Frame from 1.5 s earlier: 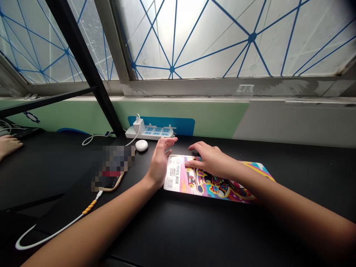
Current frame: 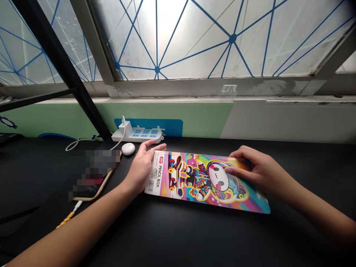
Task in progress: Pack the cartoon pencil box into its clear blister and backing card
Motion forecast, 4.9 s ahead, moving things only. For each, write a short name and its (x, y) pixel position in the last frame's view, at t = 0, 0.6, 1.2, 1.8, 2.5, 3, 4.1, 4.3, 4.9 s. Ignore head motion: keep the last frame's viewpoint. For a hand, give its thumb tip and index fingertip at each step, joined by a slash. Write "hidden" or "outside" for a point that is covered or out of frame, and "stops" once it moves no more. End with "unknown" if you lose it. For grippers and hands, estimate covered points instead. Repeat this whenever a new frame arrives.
cartoon pencil box with green body: hidden (198, 169) (190, 176) (196, 173) (198, 171) (199, 166) hidden hidden hidden
clear plastic blister tray: hidden (200, 168) (191, 178) (198, 175) (200, 170) (200, 167) hidden hidden hidden
colorful cartoon backing card: (204, 181) (198, 177) (191, 193) (199, 191) (201, 152) (201, 160) (201, 171) (213, 172) (225, 177)
left hand: (158, 148)/(156, 141) (167, 156)/(172, 152) (164, 191)/(177, 162) (167, 186)/(182, 163) (174, 169)/(168, 136) (172, 169)/(171, 158) (157, 158)/(161, 152) (166, 160)/(168, 151) (175, 164)/(171, 153)
right hand: (224, 168)/(231, 164) (232, 178)/(232, 167) (220, 196)/(209, 175) (222, 187)/(215, 157) (225, 179)/(224, 154) (230, 173)/(226, 165) (215, 191)/(202, 173) (214, 191)/(203, 173) (212, 198)/(198, 173)

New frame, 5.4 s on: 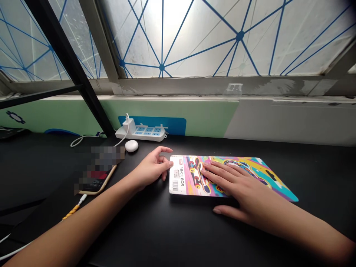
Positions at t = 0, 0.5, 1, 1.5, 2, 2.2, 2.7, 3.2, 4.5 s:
cartoon pencil box with green body: hidden hidden (182, 167) (184, 169) (174, 164) (172, 165) (169, 164) (176, 161) (187, 165)
clear plastic blister tray: hidden hidden (185, 169) (187, 169) (177, 166) (175, 166) (173, 164) (181, 162) (191, 165)
colorful cartoon backing card: (228, 177) (229, 176) (238, 175) (234, 173) (249, 175) (255, 174) (290, 173) (236, 247) (193, 199)
left hand: (176, 162)/(173, 154) (177, 163)/(172, 154) (151, 152)/(152, 141) (170, 160)/(172, 145) (180, 173)/(180, 154) (177, 173)/(177, 153) (171, 172)/(173, 152) (172, 160)/(178, 153) (186, 173)/(188, 159)
right hand: (216, 203)/(200, 171) (221, 208)/(205, 172) (230, 197)/(213, 172) (214, 191)/(203, 167) (234, 184)/(209, 169) (245, 185)/(210, 167) (265, 179)/(229, 163) (206, 262)/(181, 240) (171, 213)/(181, 216)

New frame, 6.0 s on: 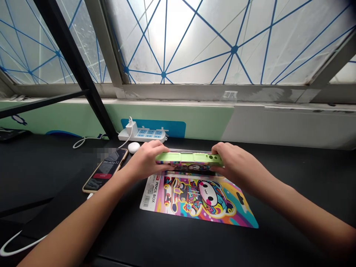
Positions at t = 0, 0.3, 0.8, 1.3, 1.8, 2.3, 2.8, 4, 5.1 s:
cartoon pencil box with green body: (188, 161) (202, 170) (201, 204) (203, 204) (208, 210) (209, 209) (206, 202) stops
left hand: (170, 166)/(170, 154) (176, 178)/(179, 168) (165, 221)/(173, 199) (162, 222)/(160, 174) (162, 228)/(157, 169) (168, 222)/(168, 180) (166, 211)/(169, 184) (166, 219)/(166, 175) (166, 219)/(164, 173)
right hand: (213, 165)/(213, 158) (238, 180)/(235, 179) (241, 228)/(236, 216) (241, 235)/(231, 197) (247, 189)/(249, 202) (267, 199)/(244, 194) (246, 220)/(237, 198) (243, 199)/(242, 202) (199, 189)/(195, 189)

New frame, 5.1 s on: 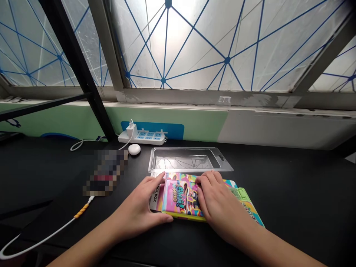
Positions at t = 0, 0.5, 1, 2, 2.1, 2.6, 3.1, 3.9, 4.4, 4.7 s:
cartoon pencil box with green body: (206, 200) (207, 198) (208, 201) (205, 169) (200, 153) (187, 156) (189, 159) (183, 157) (183, 157) (179, 165)
colorful cartoon backing card: (200, 191) (200, 191) (200, 191) (200, 191) (200, 191) (200, 191) (200, 191) (203, 203) (216, 208) (240, 175)
left hand: (168, 216)/(166, 172) (155, 192)/(168, 178) (166, 209)/(169, 177) (175, 180)/(165, 145) (177, 164)/(166, 134) (169, 164)/(164, 146) (175, 166)/(171, 151) (171, 167)/(171, 152) (168, 157)/(170, 156) (171, 158)/(171, 161)
right hand: (199, 186)/(196, 187) (218, 205)/(204, 203) outside/(243, 193) (242, 187)/(238, 158) (232, 165)/(229, 144) (214, 165)/(212, 148) (216, 173)/(211, 170) (200, 198)/(199, 184) (210, 181)/(220, 184) (226, 159)/(237, 169)

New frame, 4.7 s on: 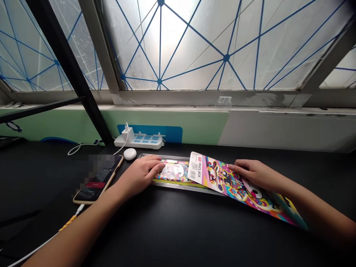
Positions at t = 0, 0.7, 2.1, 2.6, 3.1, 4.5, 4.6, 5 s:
cartoon pencil box with green body: (175, 171) (177, 181) (174, 180) (187, 186) (191, 186) hidden hidden hidden
clear plastic blister tray: (179, 174) (182, 183) (178, 182) (190, 188) (194, 187) hidden hidden hidden
colorful cartoon backing card: (242, 184) (252, 197) (248, 191) (246, 196) (255, 195) (200, 190) stops
left hand: (165, 164)/(167, 166) (169, 177)/(171, 167) (173, 182)/(174, 169) (169, 171)/(177, 172) (152, 154)/(161, 154) (161, 166)/(154, 152) (160, 165)/(153, 152) (160, 162)/(157, 154)
right hand: (227, 165)/(239, 175) (226, 174)/(242, 183) (225, 167)/(242, 177) (219, 170)/(236, 180) (232, 180)/(240, 179) (214, 174)/(217, 174) (213, 174)/(217, 178) (213, 176)/(221, 178)

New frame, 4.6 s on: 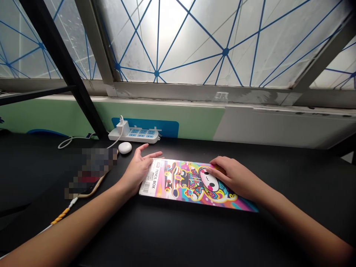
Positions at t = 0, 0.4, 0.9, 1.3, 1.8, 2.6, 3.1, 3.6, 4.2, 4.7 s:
cartoon pencil box with green body: hidden hidden hidden (185, 160) (184, 181) (187, 179) (192, 178) (190, 175) hidden hidden
clear plastic blister tray: hidden hidden hidden (186, 159) (186, 183) (188, 182) (194, 177) (191, 176) hidden hidden
colorful cartoon backing card: (195, 182) (192, 184) (194, 171) (185, 170) (185, 202) (188, 198) (194, 158) (192, 164) (193, 171) (201, 172)
left hand: (156, 159)/(149, 146) (156, 155)/(152, 148) (151, 145)/(152, 152) (143, 142)/(147, 155) (158, 199)/(171, 172) (157, 191)/(174, 168) (164, 180)/(170, 146) (164, 174)/(167, 166) (162, 165)/(160, 145) (159, 159)/(158, 150)
right hand: (206, 167)/(210, 171) (207, 169)/(214, 171) (215, 164)/(225, 162) (215, 170)/(226, 173) (209, 198)/(202, 189) (207, 191)/(202, 165) (210, 181)/(213, 159) (212, 179)/(206, 174) (197, 194)/(191, 172) (196, 193)/(191, 169)

